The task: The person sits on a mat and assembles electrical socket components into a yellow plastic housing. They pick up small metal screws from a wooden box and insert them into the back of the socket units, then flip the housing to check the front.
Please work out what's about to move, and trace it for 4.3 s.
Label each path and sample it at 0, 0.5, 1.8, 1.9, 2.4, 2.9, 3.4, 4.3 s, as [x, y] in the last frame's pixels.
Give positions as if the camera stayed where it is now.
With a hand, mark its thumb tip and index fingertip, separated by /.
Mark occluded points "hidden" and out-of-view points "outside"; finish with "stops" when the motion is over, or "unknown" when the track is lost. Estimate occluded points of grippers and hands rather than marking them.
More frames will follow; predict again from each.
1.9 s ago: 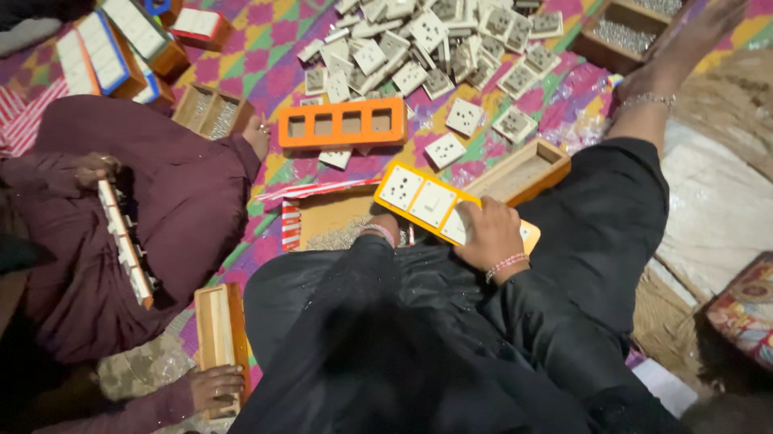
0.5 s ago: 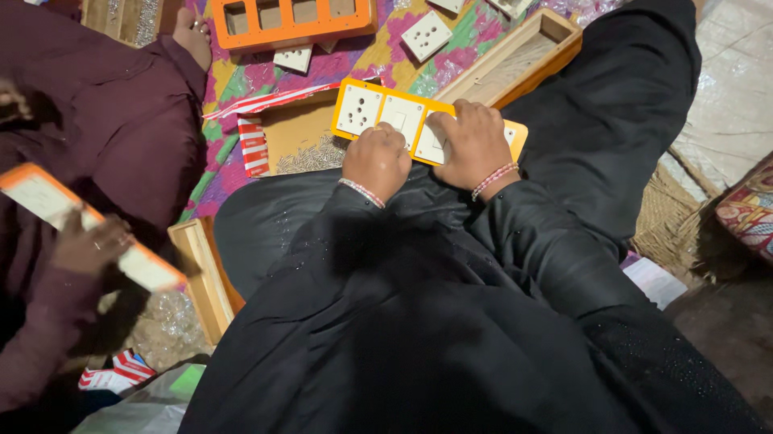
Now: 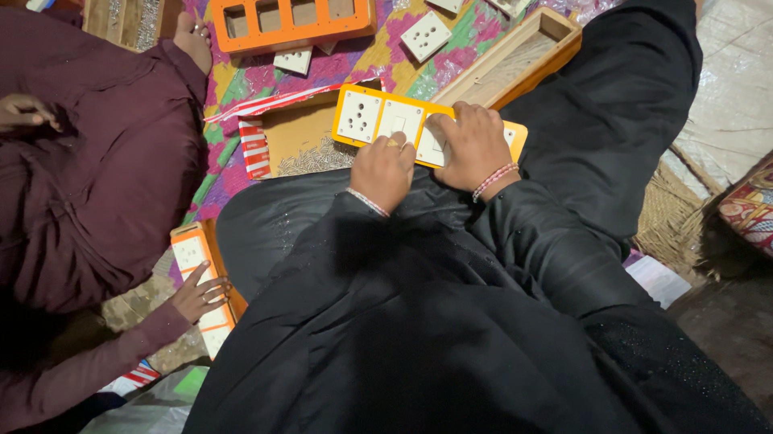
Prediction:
yellow socket and switch panel: [429, 133] [437, 115] [435, 134] [432, 134] [433, 132] [436, 118] [436, 112] [424, 127]
left hand: [408, 158]/[406, 152] [343, 133]/[347, 131] [416, 150]/[419, 152] [418, 158]/[418, 162] [424, 170]/[427, 146] [392, 144]/[382, 148] [393, 137]/[391, 125] [405, 118]/[401, 117]
right hand: [442, 162]/[433, 120] [442, 156]/[448, 104] [445, 166]/[439, 121] [441, 166]/[436, 122] [440, 164]/[438, 117] [443, 159]/[444, 106] [444, 150]/[446, 96] [439, 158]/[435, 98]

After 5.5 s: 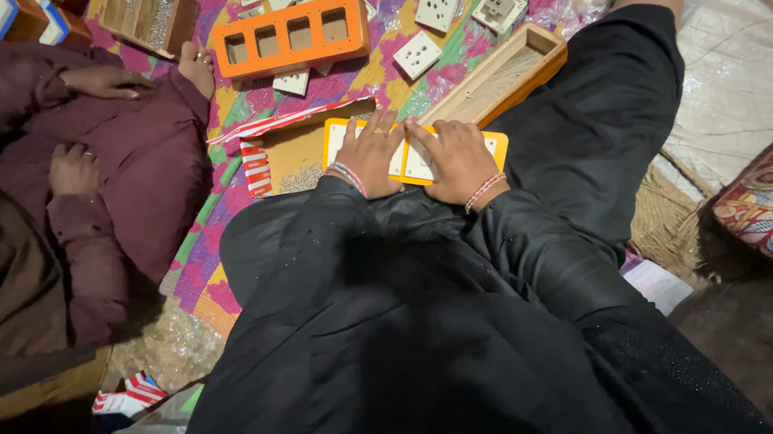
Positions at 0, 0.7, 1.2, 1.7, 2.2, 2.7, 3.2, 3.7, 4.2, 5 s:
yellow socket and switch panel: [413, 152] [380, 126] [385, 134] [379, 136] [378, 132] [382, 126] stops
left hand: [400, 188]/[402, 126] [372, 148]/[383, 90] [373, 156]/[365, 112] [357, 169]/[347, 174] [355, 168]/[348, 172] [380, 154]/[373, 151] [396, 148]/[396, 137] [411, 150]/[410, 148] [363, 156]/[355, 162] [358, 159]/[355, 160]
right hand: [428, 181]/[409, 124] [434, 167]/[427, 106] [436, 169]/[430, 111] [432, 171]/[429, 113] [433, 170]/[434, 112] [429, 172]/[437, 107] stops

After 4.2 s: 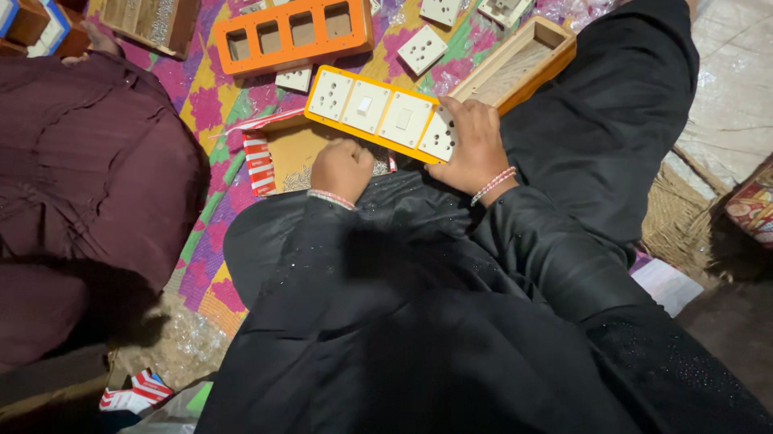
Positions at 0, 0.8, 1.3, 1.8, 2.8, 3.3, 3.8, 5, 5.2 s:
yellow socket and switch panel: [384, 115] [384, 115] [387, 115] [383, 116] [373, 123] [389, 114] [402, 114] [437, 137] [453, 142]
left hand: [365, 152]/[357, 158] [360, 154]/[357, 156] [390, 134]/[381, 134] [420, 100]/[414, 96] [422, 146]/[417, 117] [418, 145]/[427, 145] [435, 151]/[436, 132] [446, 168]/[453, 155] [453, 176]/[456, 168]
right hand: [433, 164]/[444, 99] [431, 165]/[441, 100] [434, 165]/[443, 97] [434, 163]/[441, 97] [424, 161]/[434, 103] [424, 180]/[445, 113] [433, 180]/[465, 123] [454, 156]/[468, 109] [447, 139]/[472, 81]

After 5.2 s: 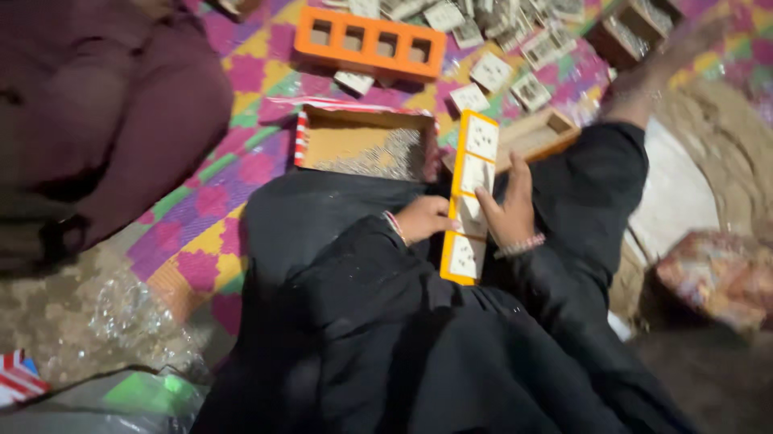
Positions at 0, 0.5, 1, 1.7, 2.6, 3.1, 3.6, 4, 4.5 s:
yellow socket and switch panel: [472, 197] [481, 207] [476, 213] [474, 214] [469, 186] [471, 165] [469, 170] [469, 189] [470, 208]
two-compartment wooden screw box: [237, 5] [237, 5] [237, 5] [237, 5] [237, 5] outside outside [314, 26] [398, 149]
left hand: [456, 226]/[455, 221] [466, 241]/[464, 236] [472, 244]/[463, 236] [405, 226]/[399, 220] [249, 48]/[229, 38] [225, 25]/[198, 5] [212, 8]/outside [313, 100]/[309, 91] [384, 207]/[382, 203]
right hand: [479, 191]/[514, 156] [460, 173]/[501, 135] [469, 170]/[497, 134] [471, 178]/[498, 143] [464, 161]/[494, 122] [461, 159]/[490, 115] [457, 160]/[490, 120] [463, 167]/[494, 130] [469, 177]/[500, 143]

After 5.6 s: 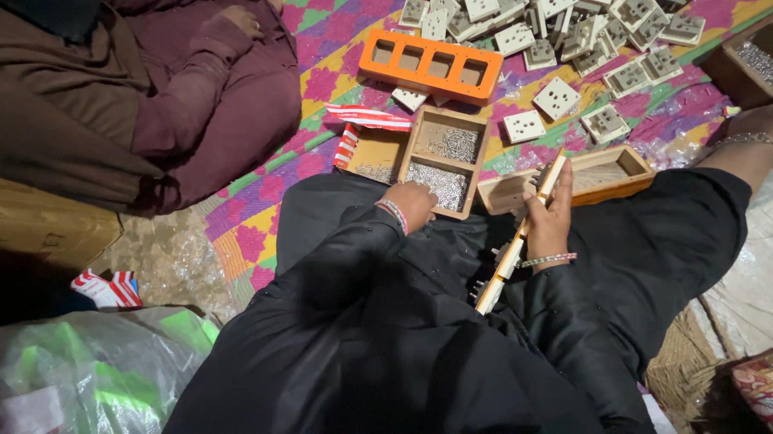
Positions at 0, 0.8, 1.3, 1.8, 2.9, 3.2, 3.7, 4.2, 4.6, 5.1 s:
left hand: [434, 219]/[429, 207] [436, 179]/[433, 178] [425, 182]/[424, 183] [507, 163]/[504, 160] [522, 158]/[522, 158] [522, 156]/[522, 156] [528, 159]/[523, 156] [528, 163]/[521, 158] [525, 160]/[521, 158] [521, 163]/[524, 159]
right hand: [527, 197]/[567, 160] [520, 196]/[556, 157] [517, 200]/[551, 160] [513, 201]/[542, 162] stops

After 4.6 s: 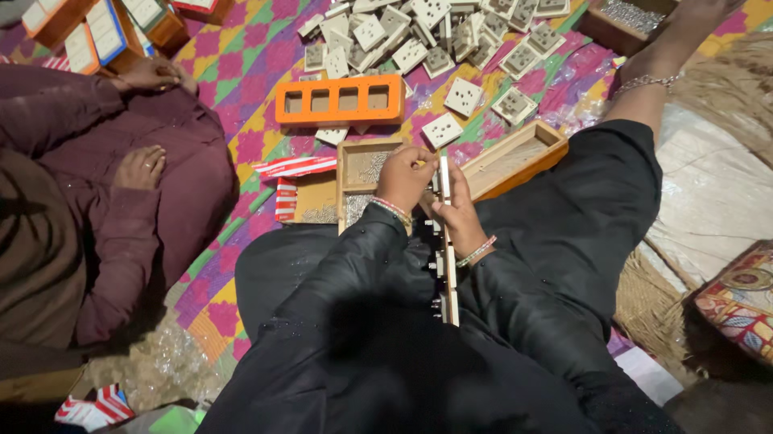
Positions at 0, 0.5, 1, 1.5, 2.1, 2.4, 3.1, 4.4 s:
left hand: [432, 163]/[430, 161] [427, 167]/[429, 162] [415, 169]/[431, 164] [408, 173]/[416, 167] [384, 217]/[387, 213] [392, 192]/[387, 195] [424, 194]/[424, 195] [425, 197]/[425, 191]
right hand: [436, 205]/[445, 160] [435, 205]/[445, 162] [435, 208]/[445, 162] [432, 207]/[445, 161] [432, 207]/[445, 164] [435, 207]/[447, 163] [433, 204]/[447, 184] [432, 207]/[442, 196]

